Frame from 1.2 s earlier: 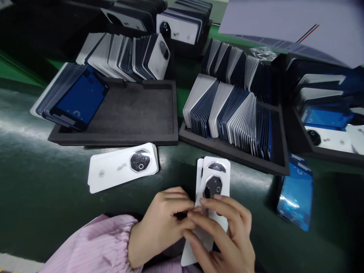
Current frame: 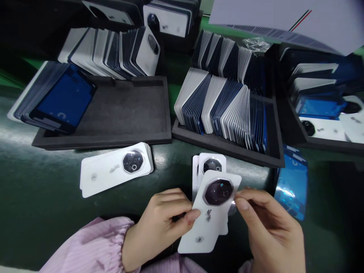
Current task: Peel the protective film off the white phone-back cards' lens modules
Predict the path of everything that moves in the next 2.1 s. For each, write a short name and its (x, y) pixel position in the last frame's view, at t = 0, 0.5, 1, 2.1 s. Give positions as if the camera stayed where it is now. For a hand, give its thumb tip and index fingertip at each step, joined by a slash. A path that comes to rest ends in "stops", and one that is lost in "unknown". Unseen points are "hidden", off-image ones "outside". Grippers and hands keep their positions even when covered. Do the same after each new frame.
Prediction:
white phone-back card with black lens module: (209, 212) (210, 213) (212, 214) (217, 201)
left hand: (199, 207)/(183, 229) (202, 210)/(190, 232) (193, 202)/(195, 212) (124, 174)/(113, 153)
right hand: (233, 196)/(235, 201) (231, 194)/(233, 199) (225, 189)/(220, 198) (226, 183)/(225, 173)

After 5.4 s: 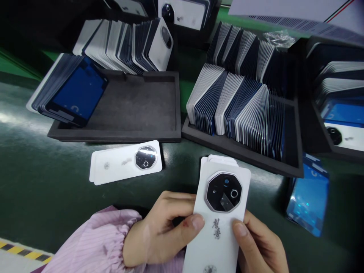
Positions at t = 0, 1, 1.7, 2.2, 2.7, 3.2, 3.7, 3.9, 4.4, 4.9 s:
white phone-back card with black lens module: (217, 224) (223, 227) (223, 225) (224, 226) (223, 227) (224, 231) (229, 235) (229, 237) (232, 238) (234, 236)
left hand: (211, 219)/(189, 239) (211, 215)/(189, 234) (211, 215)/(197, 236) (210, 207)/(193, 227) (209, 206)/(190, 226) (213, 217)/(188, 233) (216, 221)/(190, 236) (217, 222)/(189, 238) (228, 228)/(203, 251) (227, 228)/(202, 250)

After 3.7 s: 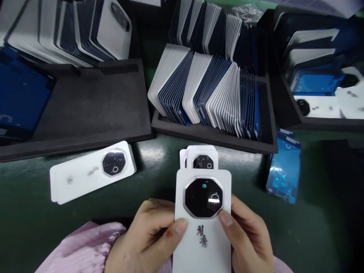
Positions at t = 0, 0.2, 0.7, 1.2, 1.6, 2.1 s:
left hand: (189, 218)/(163, 240) (189, 219)/(162, 242) (196, 225)/(174, 254) (196, 226)/(173, 254) (195, 231)/(172, 257) (196, 228)/(172, 259)
right hand: (215, 208)/(211, 192) (216, 213)/(215, 194) (224, 206)/(208, 217) (222, 204)/(210, 198) (222, 202)/(212, 223) (221, 203)/(206, 219)

